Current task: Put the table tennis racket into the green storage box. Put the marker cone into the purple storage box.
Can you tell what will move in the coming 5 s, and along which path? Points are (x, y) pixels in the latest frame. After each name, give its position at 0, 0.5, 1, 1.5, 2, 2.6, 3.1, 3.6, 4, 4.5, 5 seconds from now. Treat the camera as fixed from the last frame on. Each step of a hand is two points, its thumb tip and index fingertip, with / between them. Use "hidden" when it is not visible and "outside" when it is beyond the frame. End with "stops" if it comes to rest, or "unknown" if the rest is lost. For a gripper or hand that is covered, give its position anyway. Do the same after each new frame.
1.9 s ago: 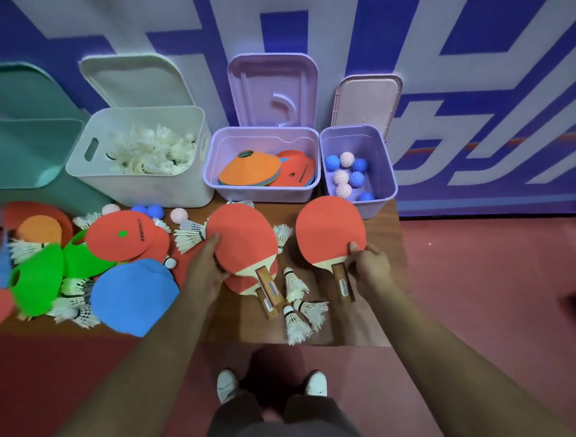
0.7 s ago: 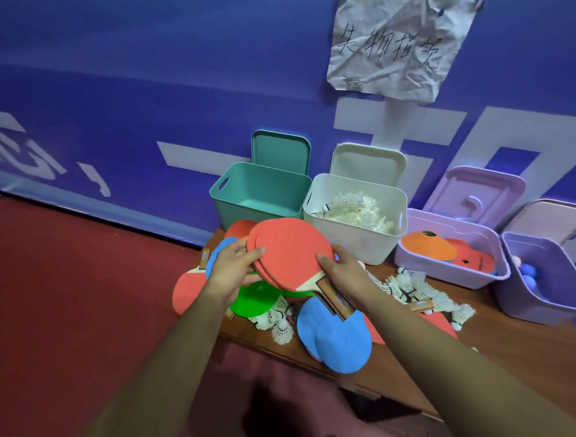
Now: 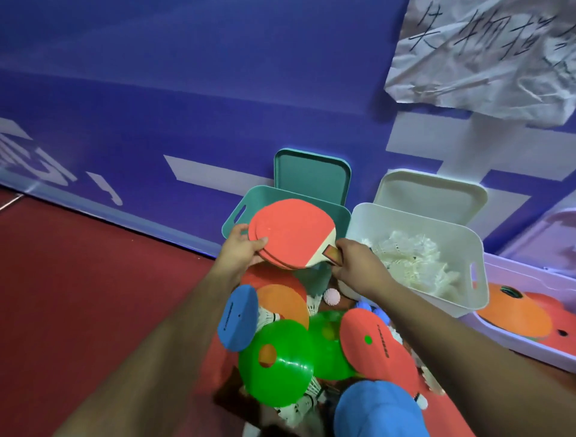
red table tennis racket: (284, 237) (281, 230) (281, 251) (285, 244) stops
red table tennis racket: (295, 233) (286, 225) (285, 243) (290, 245) stops
stack of marker cones with green top: (277, 362) (277, 362) (277, 362) (277, 362) (281, 359) (338, 339) (377, 363) (385, 354) (358, 364) (336, 366) (343, 361)
stack of blue marker discs: (380, 412) (380, 412) (380, 412) (380, 412) (380, 412) (380, 412) (380, 412) (380, 412) (381, 429) (378, 426) (406, 431)
left hand: (265, 242)/(256, 231) (267, 229)/(263, 228) (265, 246)/(260, 243) (268, 271)/(270, 267) (281, 377)/(277, 354) (301, 333)/(294, 321) (356, 348)/(351, 340) (385, 358)/(377, 335) (362, 373)/(358, 351) (338, 373)/(336, 353) (344, 367)/(343, 347)
right hand: (334, 268)/(340, 261) (307, 246)/(312, 240) (303, 253)/(313, 250) (326, 287)/(329, 284) (307, 374)/(311, 375) (360, 353)/(357, 344) (400, 378)/(396, 359) (417, 399)/(408, 381) outside outside outside

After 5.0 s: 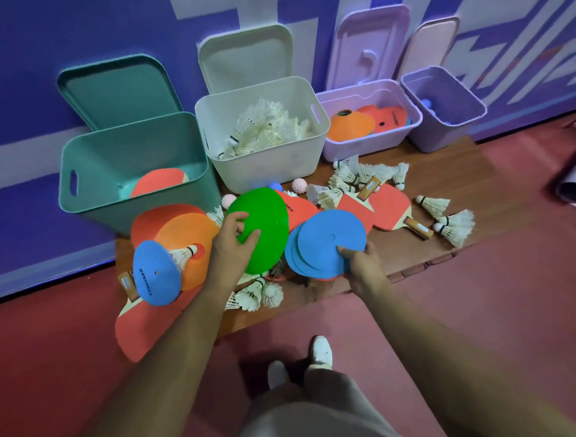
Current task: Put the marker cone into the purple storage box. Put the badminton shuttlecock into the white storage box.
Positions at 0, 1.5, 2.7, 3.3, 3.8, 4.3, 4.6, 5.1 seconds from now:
stack of marker cones with green top: (258, 230) (355, 122) (345, 118) (358, 124) (352, 126) stops
stack of blue marker discs: (326, 243) (395, 110) (377, 119) stops
white feather shuttlecock: (400, 175) (400, 175) (400, 175) (400, 175) (399, 172) (400, 164) (403, 129) (389, 132)
bunch of white feather shuttlecocks: (364, 174) (364, 174) (364, 174) (364, 174) (364, 174) (364, 174) (349, 162) (375, 148)
left hand: (259, 230)/(250, 218) (380, 125)/(354, 106) (366, 129)/(338, 105) (369, 128)/(349, 114) (361, 186)/(348, 172) (341, 200)/(333, 190) (374, 144)/(361, 146) (410, 135)/(394, 133)
right hand: (337, 247)/(349, 238) (418, 91)/(416, 88) (401, 102)/(399, 97) (401, 108)/(396, 103) (405, 171)/(401, 157) (414, 159)/(410, 158) (420, 124)/(421, 122) (417, 120)/(416, 119)

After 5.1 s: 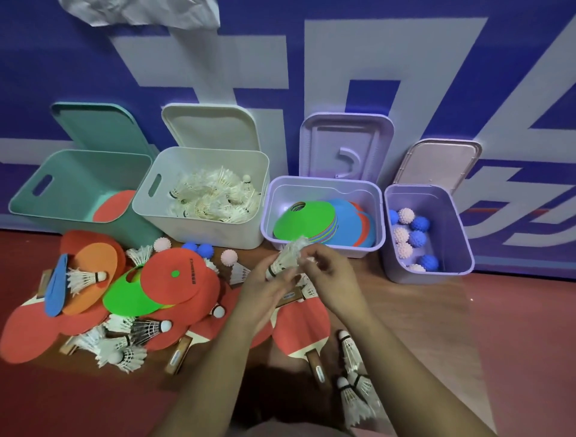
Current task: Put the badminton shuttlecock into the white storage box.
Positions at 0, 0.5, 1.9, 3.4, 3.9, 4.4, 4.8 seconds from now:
white feather shuttlecock: (291, 254) (278, 254) (248, 254) (202, 191) (231, 205) (247, 203) (247, 203)
bunch of white feather shuttlecocks: (283, 262) (278, 260) (247, 262) (210, 193) (228, 193) stops
left hand: (296, 272)/(292, 258) (287, 271)/(279, 245) (243, 278)/(240, 252) (191, 208)/(186, 185) (226, 204)/(220, 192) (237, 199)/(229, 192) (218, 263)/(218, 259)
right hand: (303, 260)/(299, 260) (324, 254)/(321, 257) (258, 248)/(259, 244) (209, 194)/(222, 180) (236, 187)/(245, 170) (247, 182)/(251, 176) (269, 266)/(273, 258)

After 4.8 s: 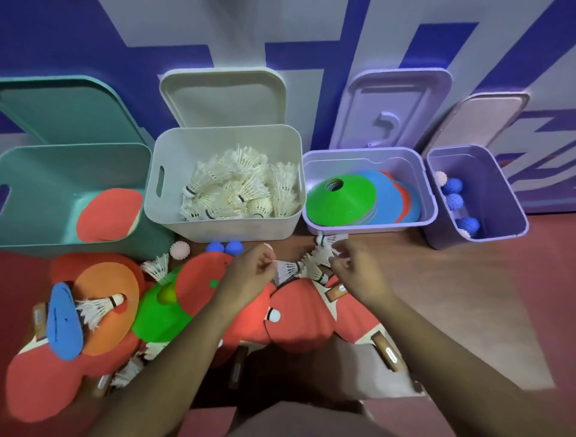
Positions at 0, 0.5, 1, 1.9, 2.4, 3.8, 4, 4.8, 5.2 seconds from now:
white plastic shuttlecock: (285, 271) (293, 271) (293, 266) (272, 275) (251, 268) (292, 272) (286, 275) (254, 272) (204, 221)
white feather shuttlecock: (324, 255) (321, 260) (341, 246) (266, 265) (251, 259) (297, 266) (291, 268) (265, 264) (217, 217)
white feather shuttlecock: (311, 268) (311, 268) (311, 268) (311, 253) (299, 256) (300, 259) (293, 261) (271, 254) (228, 214)
white plastic shuttlecock: (331, 240) (331, 240) (331, 240) (331, 240) (331, 240) (331, 240) (336, 241) (294, 244) (241, 211)
left hand: (272, 266)/(273, 262) (285, 274)/(290, 259) (295, 259)/(287, 253) (284, 292)/(273, 271) (256, 287)/(251, 262) (309, 287)/(298, 263) (303, 287)/(290, 265) (271, 289)/(258, 259) (217, 237)/(204, 208)
right hand: (332, 261)/(332, 250) (329, 268)/(317, 251) (348, 258)/(350, 255) (320, 261)/(322, 249) (305, 261)/(300, 253) (344, 250)/(353, 251) (337, 242)/(345, 250) (310, 248)/(309, 251) (251, 213)/(248, 206)

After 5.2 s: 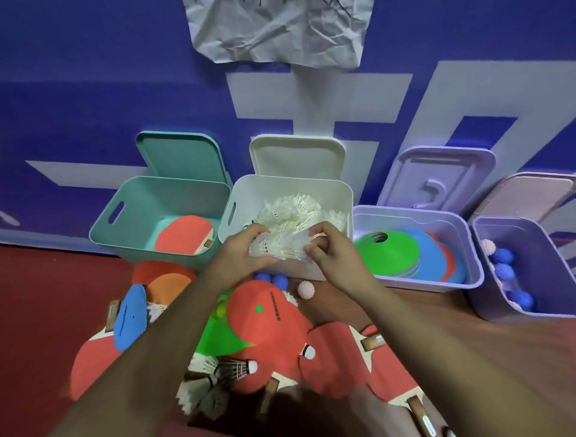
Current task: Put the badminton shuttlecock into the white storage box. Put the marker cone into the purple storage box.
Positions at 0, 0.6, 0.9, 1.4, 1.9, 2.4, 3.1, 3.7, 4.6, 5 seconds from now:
white plastic shuttlecock: (270, 246) (263, 235) (260, 230) hidden hidden hidden hidden hidden hidden hidden
white feather shuttlecock: (281, 245) (267, 234) (265, 229) hidden hidden hidden hidden hidden hidden hidden
white feather shuttlecock: (289, 244) (271, 234) (269, 231) hidden hidden hidden hidden hidden hidden hidden
white plastic shuttlecock: (300, 243) (275, 235) (274, 232) hidden hidden hidden hidden hidden hidden hidden
red marker disc with black lettering: (259, 310) (259, 310) (259, 310) (260, 310) (251, 303) (241, 298) (309, 314) (407, 340) (440, 246) (476, 249)
red marker disc: (290, 332) (290, 332) (290, 332) (290, 332) (285, 334) (296, 325) (310, 326) (406, 350) (440, 250) (474, 251)
white feather shuttlecock: (309, 352) (309, 352) (309, 352) (309, 352) (309, 352) (309, 352) (309, 352) (337, 357) (363, 257) (399, 242)
left hand: (277, 261)/(270, 236) (251, 246)/(258, 231) (234, 240)/(238, 232) (237, 306)/(230, 310) (226, 293)/(226, 292) (215, 286)/(216, 284) (288, 286)/(297, 285) (343, 377)/(330, 344) (385, 275)/(369, 266) (415, 256)/(401, 242)
right hand: (308, 246)/(308, 239) (279, 244)/(280, 247) (276, 241)/(284, 237) (273, 317)/(283, 322) (290, 332)/(307, 328) (307, 315)/(313, 322) (324, 322)/(339, 322) (423, 352)/(432, 343) (463, 254)/(476, 248) (495, 254)/(499, 244)

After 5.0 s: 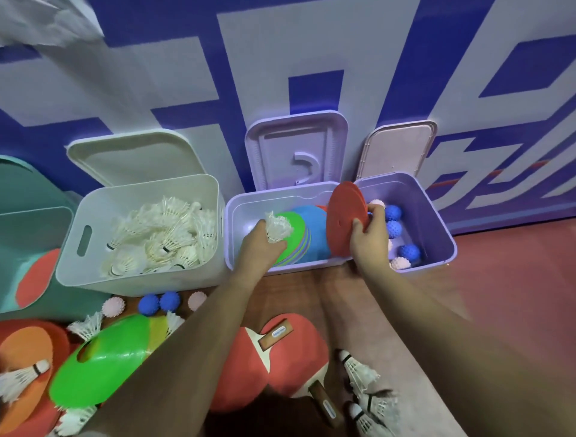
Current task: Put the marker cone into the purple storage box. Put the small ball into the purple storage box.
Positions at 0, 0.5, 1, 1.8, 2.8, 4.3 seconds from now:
stack of marker cones with green top: (290, 238) (265, 241) (263, 230) (275, 239) stops
red marker disc with black lettering: (348, 218) (351, 224) (318, 233) (326, 233) stops
red marker disc: (345, 221) (349, 226) (316, 234) (326, 234) stops
white feather shuttlecock: (278, 228) (310, 230) (285, 216) (183, 216) (164, 240) hidden
blue spiky ball: (148, 305) (148, 305) (148, 305) (148, 305) (146, 305) (327, 249)
pink spiky ball: (198, 301) (198, 301) (198, 301) (198, 301) (191, 303) (380, 248)
left hand: (286, 242)/(274, 228) (313, 256)/(295, 224) (292, 235)/(271, 220) (179, 226)/(170, 213) (134, 315)/(137, 299) (335, 259)/(328, 241)
right hand: (359, 222)/(362, 209) (363, 226)/(370, 217) (331, 230)/(336, 221) (198, 209)/(195, 219) (186, 320)/(179, 294) (377, 258)/(383, 242)

